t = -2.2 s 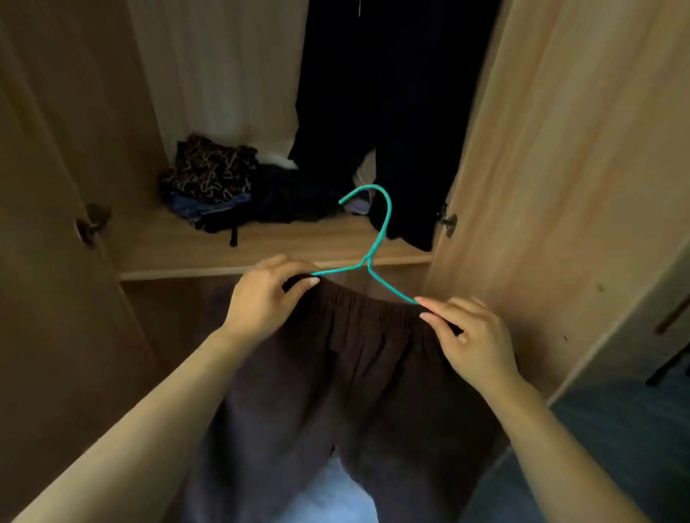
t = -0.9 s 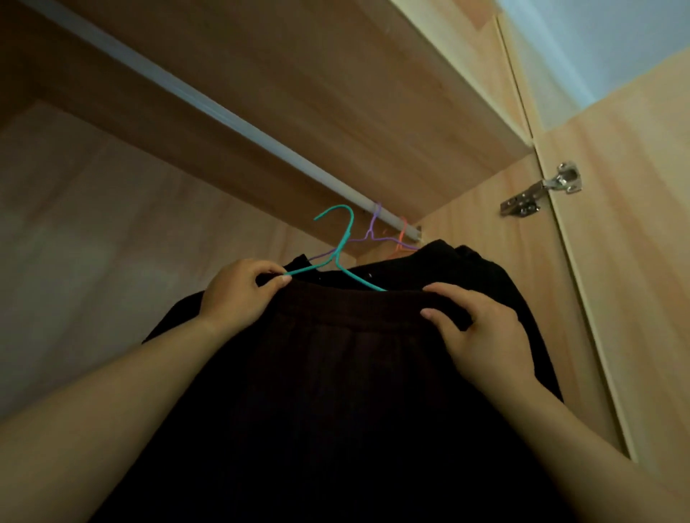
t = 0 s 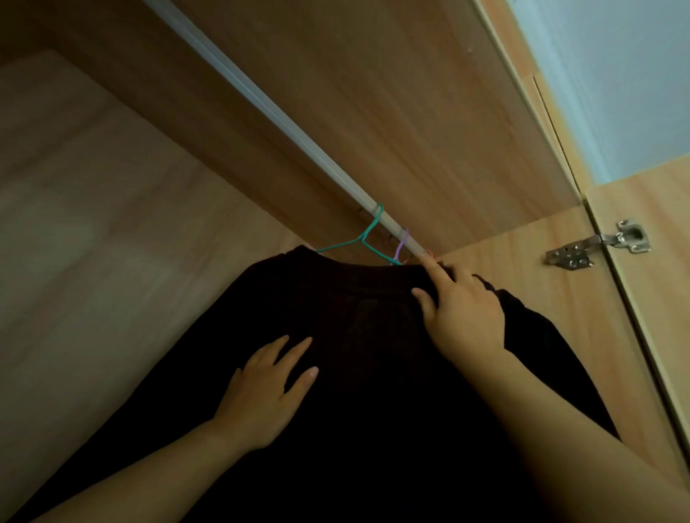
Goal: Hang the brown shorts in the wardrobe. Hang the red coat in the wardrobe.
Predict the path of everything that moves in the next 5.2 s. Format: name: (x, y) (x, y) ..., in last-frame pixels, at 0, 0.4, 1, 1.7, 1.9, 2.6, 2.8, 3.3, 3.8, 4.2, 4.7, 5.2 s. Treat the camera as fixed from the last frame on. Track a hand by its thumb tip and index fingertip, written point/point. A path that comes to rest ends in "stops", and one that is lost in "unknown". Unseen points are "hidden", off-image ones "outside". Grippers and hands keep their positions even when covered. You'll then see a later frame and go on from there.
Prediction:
brown shorts on teal hanger: (350, 377) (451, 297) stops
left hand: (315, 365)/(311, 333) (300, 516)/(305, 433) unknown
right hand: (419, 285)/(426, 253) (395, 522)/(403, 444) unknown

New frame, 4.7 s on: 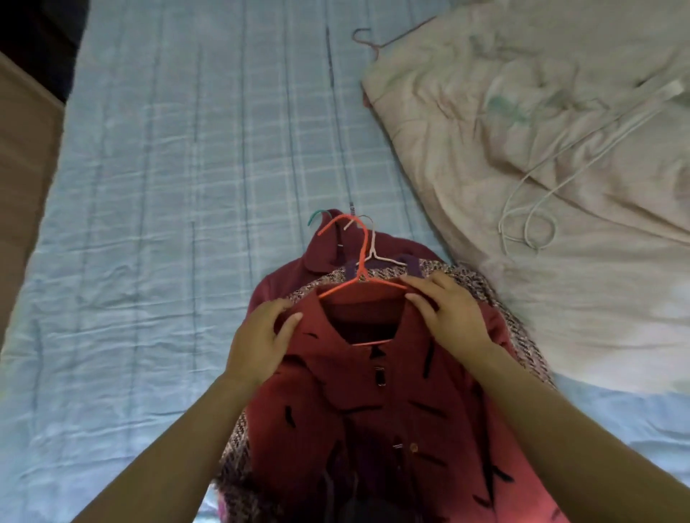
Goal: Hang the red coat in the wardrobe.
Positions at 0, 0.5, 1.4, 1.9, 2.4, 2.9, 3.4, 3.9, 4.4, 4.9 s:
red coat with black dashes on hanger: (383, 421) outside outside hidden hidden hidden hidden hidden hidden hidden
left hand: (301, 314)/(296, 310) outside unknown
right hand: (408, 291)/(402, 276) outside/(216, 484) unknown

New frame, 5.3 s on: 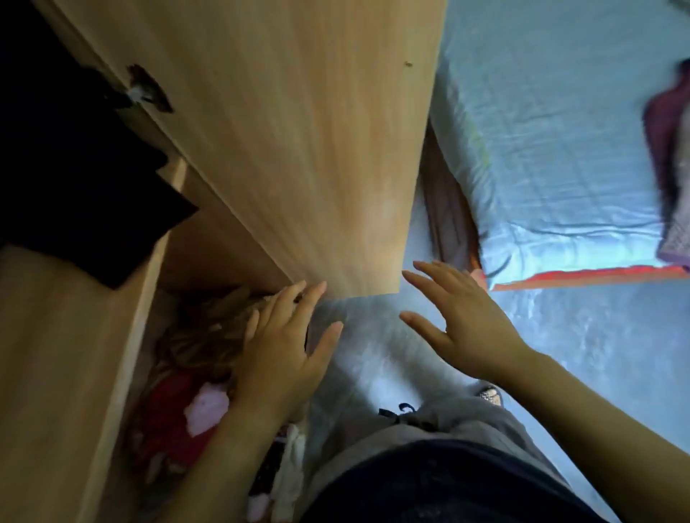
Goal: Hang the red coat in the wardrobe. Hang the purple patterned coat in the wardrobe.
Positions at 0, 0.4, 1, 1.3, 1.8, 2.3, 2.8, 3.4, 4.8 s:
purple patterned coat on hanger: (679, 205) (679, 205) (679, 205) (679, 205) (679, 205) outside outside outside (264, 345)
left hand: (336, 321)/(323, 285) outside/(689, 222) outside outside outside outside outside outside unknown
right hand: (399, 312)/(403, 280) outside outside outside outside outside outside outside unknown

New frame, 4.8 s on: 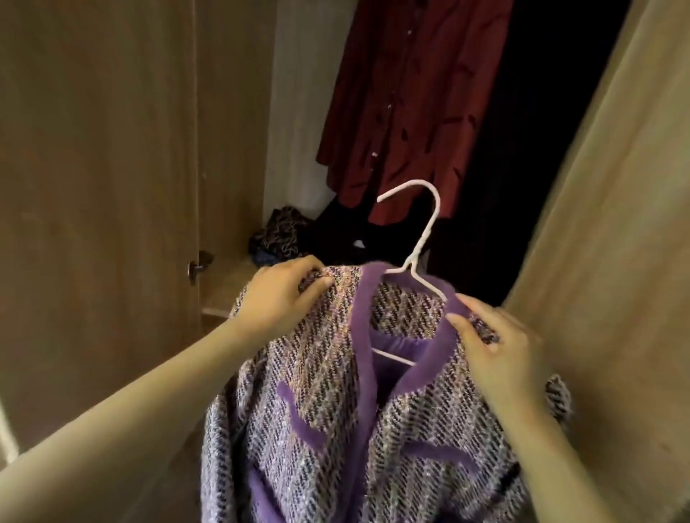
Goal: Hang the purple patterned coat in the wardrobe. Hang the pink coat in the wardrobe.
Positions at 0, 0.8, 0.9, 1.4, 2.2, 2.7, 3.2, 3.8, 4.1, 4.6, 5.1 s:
purple patterned coat on hanger: (367, 415) (407, 127) (407, 110) (428, 41) (406, 97) stops
left hand: (332, 277)/(325, 274) (350, 25)/(353, 2) (349, 22)/outside (364, 13)/outside (351, 69)/(352, 45) (343, 159)/(346, 144) (352, 274)/(361, 269) outside unknown
right hand: (451, 317)/(456, 295) (423, 13)/(430, 2) outside outside (392, 1)/outside (375, 168)/(390, 151) (368, 293)/(386, 290) outside unknown

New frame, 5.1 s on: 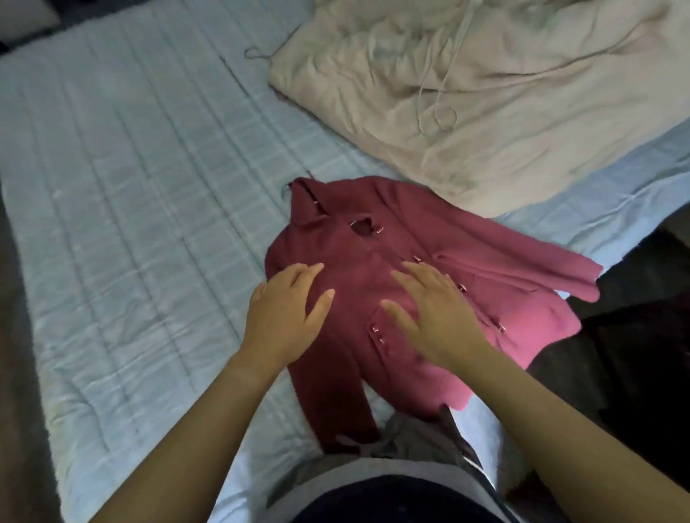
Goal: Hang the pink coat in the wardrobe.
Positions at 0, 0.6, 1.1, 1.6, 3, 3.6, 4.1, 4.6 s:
pink coat on teal hanger: (404, 297) (404, 297) (372, 284) (382, 281) hidden hidden hidden hidden
left hand: (331, 290)/(319, 266) (305, 213)/(291, 217) (300, 228)/(296, 240) (291, 226)/(291, 220) unknown
right hand: (385, 299)/(393, 277) (358, 187)/(354, 175) (351, 189)/(345, 185) (362, 180)/(356, 178) unknown

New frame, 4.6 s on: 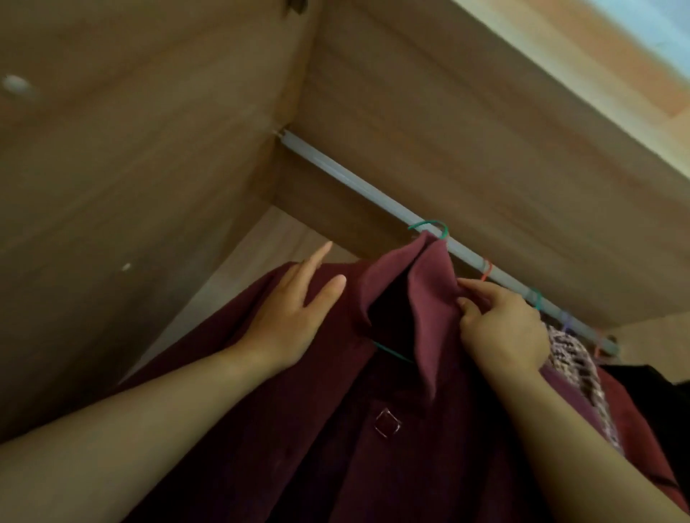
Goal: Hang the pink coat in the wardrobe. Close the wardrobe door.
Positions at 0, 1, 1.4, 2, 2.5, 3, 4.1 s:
left hand: (344, 277)/(336, 238) outside/(206, 518) outside unknown
right hand: (461, 295)/(458, 277) outside/(352, 474) outside unknown

